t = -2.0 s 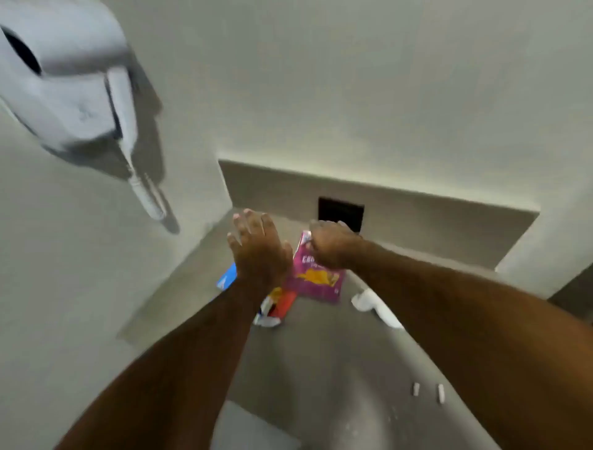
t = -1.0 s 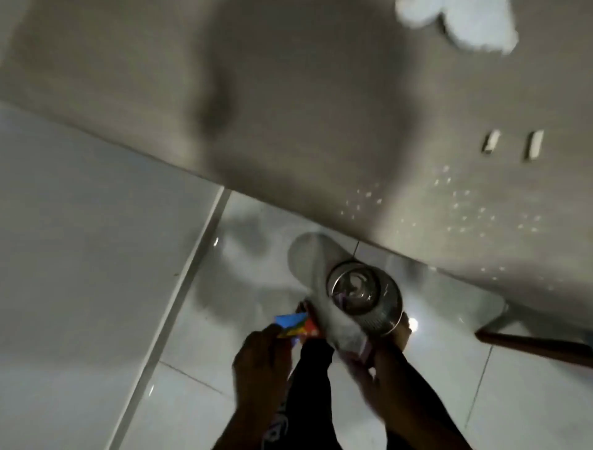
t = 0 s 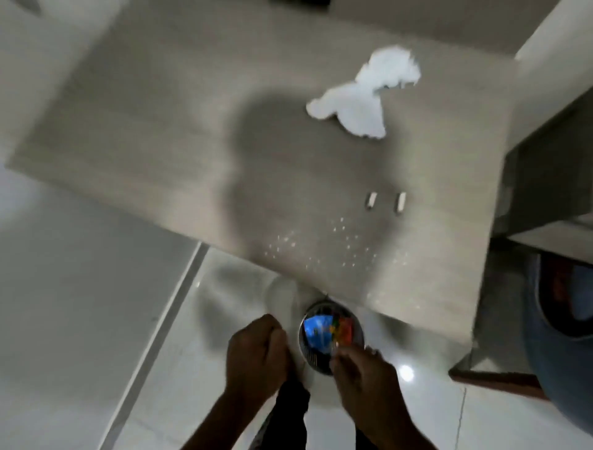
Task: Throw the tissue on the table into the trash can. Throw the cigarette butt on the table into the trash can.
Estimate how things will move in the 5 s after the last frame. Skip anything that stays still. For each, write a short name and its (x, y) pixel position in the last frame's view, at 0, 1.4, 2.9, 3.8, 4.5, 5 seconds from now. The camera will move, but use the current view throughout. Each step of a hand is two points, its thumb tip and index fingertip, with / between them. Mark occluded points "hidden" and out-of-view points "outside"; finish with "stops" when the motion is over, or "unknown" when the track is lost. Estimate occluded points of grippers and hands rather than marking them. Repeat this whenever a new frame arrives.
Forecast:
white tissue: (366, 93) (305, 373) (322, 332) stops
left hand: (272, 331)/(274, 347) (293, 395)/(295, 384) (372, 195)/(372, 202) (318, 344)/(317, 337) (473, 253)/(462, 238) (494, 177)/(472, 123)
right hand: (333, 366)/(333, 356) (326, 372)/(318, 364) (407, 198)/(397, 200) (344, 346)/(344, 348) (507, 334)/(499, 332) outside

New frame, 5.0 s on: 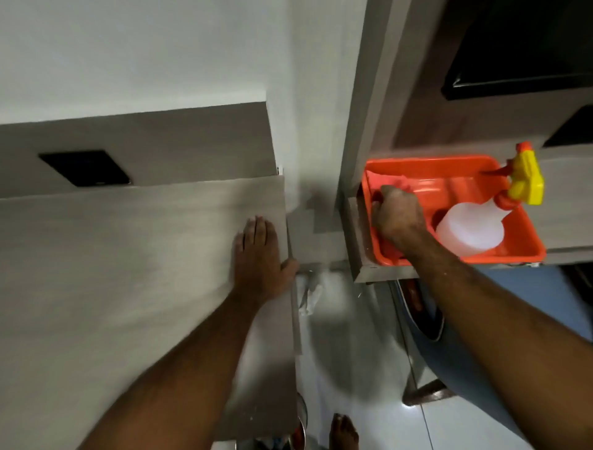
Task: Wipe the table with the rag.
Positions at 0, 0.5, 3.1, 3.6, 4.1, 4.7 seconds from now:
red-orange rag: (385, 186) (376, 192) outside outside outside outside
metal mesh trash can: (289, 436) (289, 436) outside outside outside outside
left hand: (294, 261)/(267, 224) (297, 252)/(265, 221) outside outside outside outside
right hand: (380, 204)/(380, 200) (387, 202)/(395, 187) (102, 442)/(128, 397) outside outside outside/(291, 443)

